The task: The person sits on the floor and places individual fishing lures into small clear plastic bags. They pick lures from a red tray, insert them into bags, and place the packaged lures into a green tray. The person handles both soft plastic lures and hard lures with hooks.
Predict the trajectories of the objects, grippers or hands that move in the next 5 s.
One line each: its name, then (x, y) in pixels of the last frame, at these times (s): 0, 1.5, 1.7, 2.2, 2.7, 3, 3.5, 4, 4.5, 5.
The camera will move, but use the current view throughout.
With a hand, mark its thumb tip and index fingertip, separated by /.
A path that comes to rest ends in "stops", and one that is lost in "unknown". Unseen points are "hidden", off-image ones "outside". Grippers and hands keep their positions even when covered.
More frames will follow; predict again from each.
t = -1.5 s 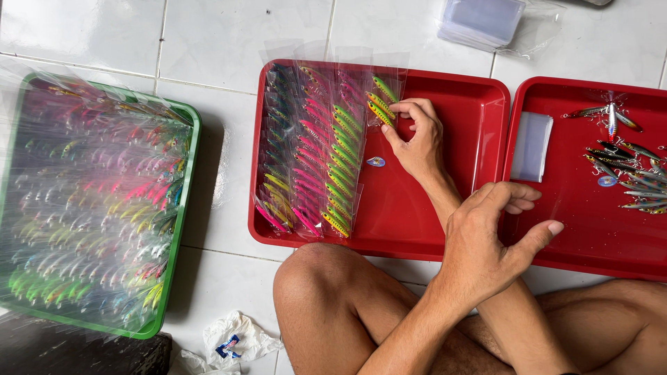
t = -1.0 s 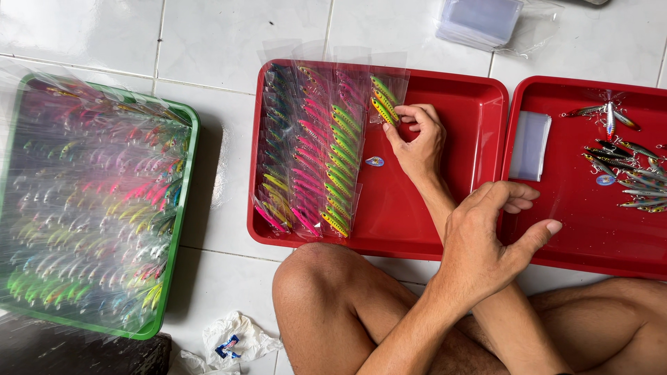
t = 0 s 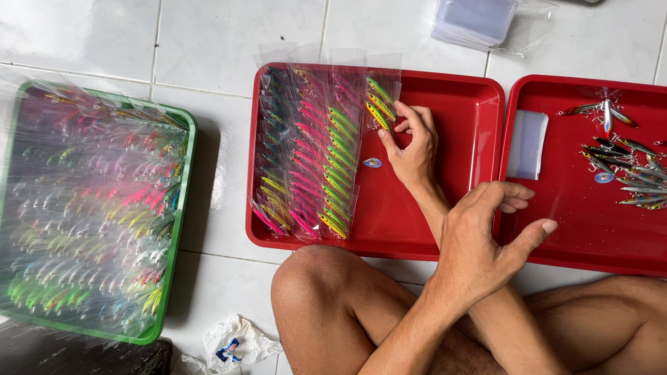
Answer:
bunch of silver-blue lures: (644, 185) (644, 185) (644, 185) (640, 183) (637, 181) (620, 215) (616, 224) stops
left hand: (552, 223)/(528, 198) (539, 212)/(519, 190) (547, 215)/(526, 195) (536, 213)/(514, 192) (536, 213)/(516, 195) (540, 215)/(517, 196) (545, 217)/(521, 196) stops
right hand: (381, 132)/(395, 104) (517, 129)/(515, 120) (532, 156)/(564, 139) (650, 182)/(645, 162) (641, 194)/(658, 167) (631, 229)/(631, 207) outside outside outside outside

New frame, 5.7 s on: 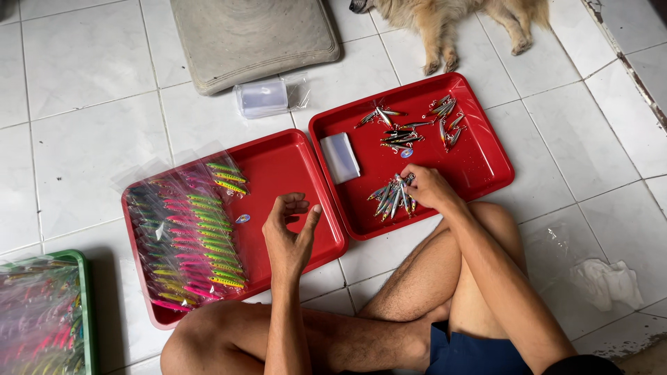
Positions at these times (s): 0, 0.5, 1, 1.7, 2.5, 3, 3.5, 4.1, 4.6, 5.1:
bunch of silver-blue lures: (394, 195) (376, 191) stops
silver-blue hooked lure: hidden (399, 190) (385, 185) (402, 189) (427, 193) (421, 182) (418, 178) (423, 179) (413, 169) (406, 170)
right hand: (404, 190)/(400, 176) (409, 196)/(403, 187) (391, 191)/(390, 183) (417, 206)/(417, 190) (439, 193)/(435, 183) (431, 186)/(429, 171) (427, 178)/(425, 169) (428, 179)/(426, 169) (423, 168)/(422, 158) (415, 173)/(414, 160)

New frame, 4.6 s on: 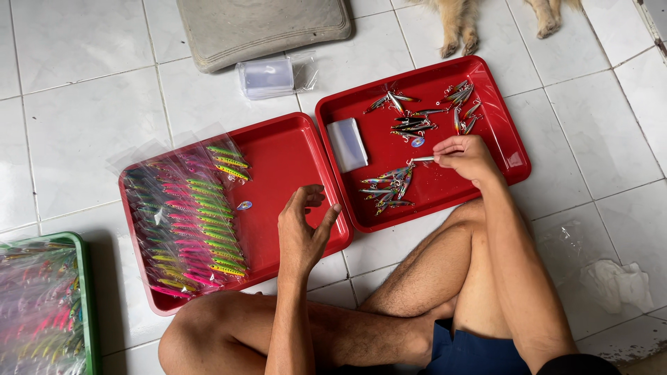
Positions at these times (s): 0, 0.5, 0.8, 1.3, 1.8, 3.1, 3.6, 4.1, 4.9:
silver-blue hooked lure: (425, 159) (418, 161) (427, 154) (432, 169) (377, 194) (418, 152) (423, 167) (409, 159) (413, 174)
small clear plastic bag: hidden hidden hidden hidden hidden (346, 146) (336, 198) (344, 217) (354, 216)
left hand: (340, 205)/(323, 190) (339, 205)/(322, 190) (341, 206)/(324, 191) (342, 207)/(324, 190) (352, 213)/(340, 192) (348, 164)/(340, 154) (333, 199)/(322, 177) (331, 213)/(332, 210) (353, 229)/(341, 219)
right hand: (436, 159)/(435, 148) (428, 164)/(428, 150) (436, 157)/(434, 147) (443, 176)/(438, 162) (380, 193)/(373, 177) (427, 141)/(432, 130) (424, 146)/(426, 146) (416, 166)/(415, 149) (418, 171)/(423, 157)

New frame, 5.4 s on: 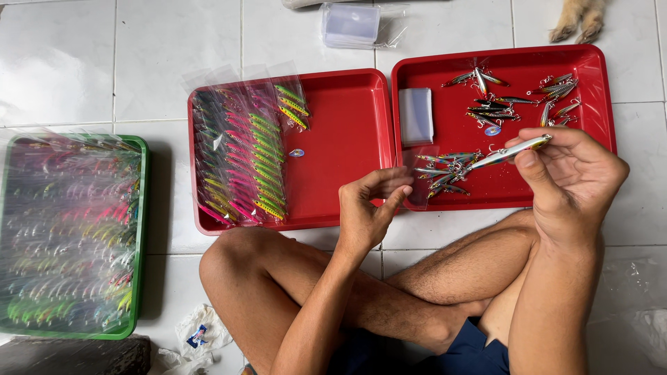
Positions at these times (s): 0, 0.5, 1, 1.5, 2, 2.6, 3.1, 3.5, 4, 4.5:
silver-blue hooked lure: (511, 152) (491, 168) (479, 168) (473, 168) (469, 169) (451, 174) (430, 182) (426, 186) (417, 192) (413, 204)
small clear plastic bag: (419, 177) (426, 185) (425, 186) (430, 187) (434, 188) (436, 186) (424, 209) (422, 210) (417, 208) (411, 212)
left hand: (410, 188)/(406, 170) (424, 198)/(410, 185) (423, 198)/(415, 187) (425, 200)/(415, 188) (427, 201)/(416, 191) (430, 206)/(421, 191) (436, 207)/(428, 185) (432, 199)/(426, 179) (427, 204)/(417, 176) (427, 206)/(417, 180)
right hand: (519, 147)/(526, 134) (496, 166)/(506, 147) (484, 167)/(495, 149) (479, 166)/(488, 148) (470, 166)/(481, 149) (454, 175)/(462, 146) (429, 172)/(426, 157) (419, 181)/(419, 162) (413, 179)/(411, 168) (425, 176)/(406, 183)

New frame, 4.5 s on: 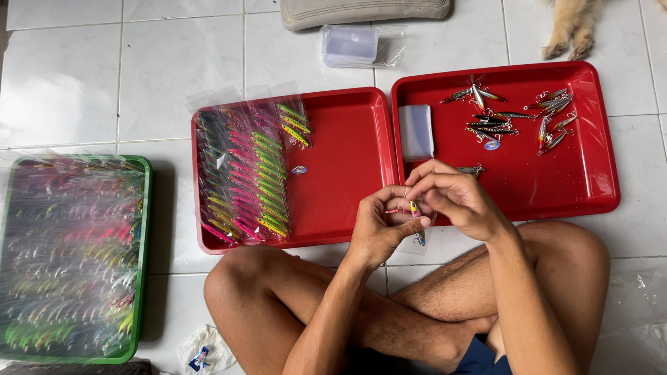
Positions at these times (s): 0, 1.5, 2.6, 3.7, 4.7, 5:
silver-blue hooked lure: (417, 221) (405, 213) (382, 182) (292, 141) stops
small clear plastic bag: (415, 229) (403, 211) (385, 178) (293, 130) stops
left hand: (430, 222)/(419, 196) (400, 193)/(396, 190) (363, 182)/(346, 160) (389, 198)/(386, 183) stops
right hand: (429, 193)/(409, 200) (408, 206)/(409, 190) (390, 194)/(390, 184) (297, 151)/(301, 131) (297, 155)/(307, 123) (296, 154)/(310, 116)

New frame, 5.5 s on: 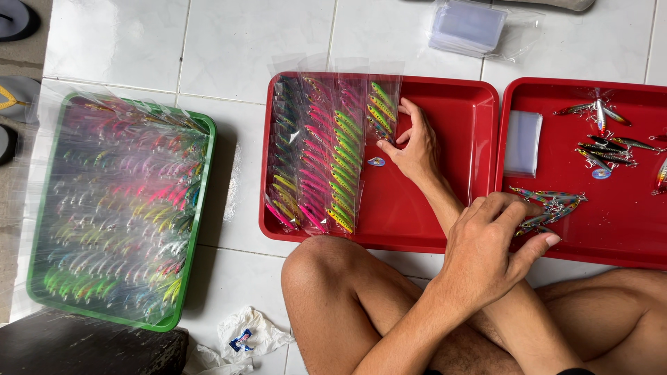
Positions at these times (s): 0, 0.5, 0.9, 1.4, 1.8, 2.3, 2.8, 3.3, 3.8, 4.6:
small clear plastic bag: hidden hidden hidden (521, 146) (540, 165) (516, 209) (511, 206) (517, 210) (519, 211) (532, 213)
silver-blue hooked lure: hidden hidden hidden hidden hidden (550, 233) (547, 229) (550, 222) (557, 226) (583, 186)
left hand: (554, 237)/(535, 212) (556, 237)/(536, 211) (550, 236)/(539, 212) (541, 210)/(526, 205) (555, 219)/(517, 183) (534, 219)/(513, 195) (530, 213)/(520, 199) (532, 216)/(524, 201) (534, 216)/(528, 202) (537, 218)/(531, 204)
right hand: (378, 144)/(403, 100) (377, 147)/(400, 106) (378, 155)/(410, 108) (527, 155)/(545, 144) (561, 169)/(550, 161) (567, 244)/(565, 231) (557, 242)/(554, 231) (562, 233)/(557, 221) (569, 232)/(561, 224) (585, 198)/(589, 190)

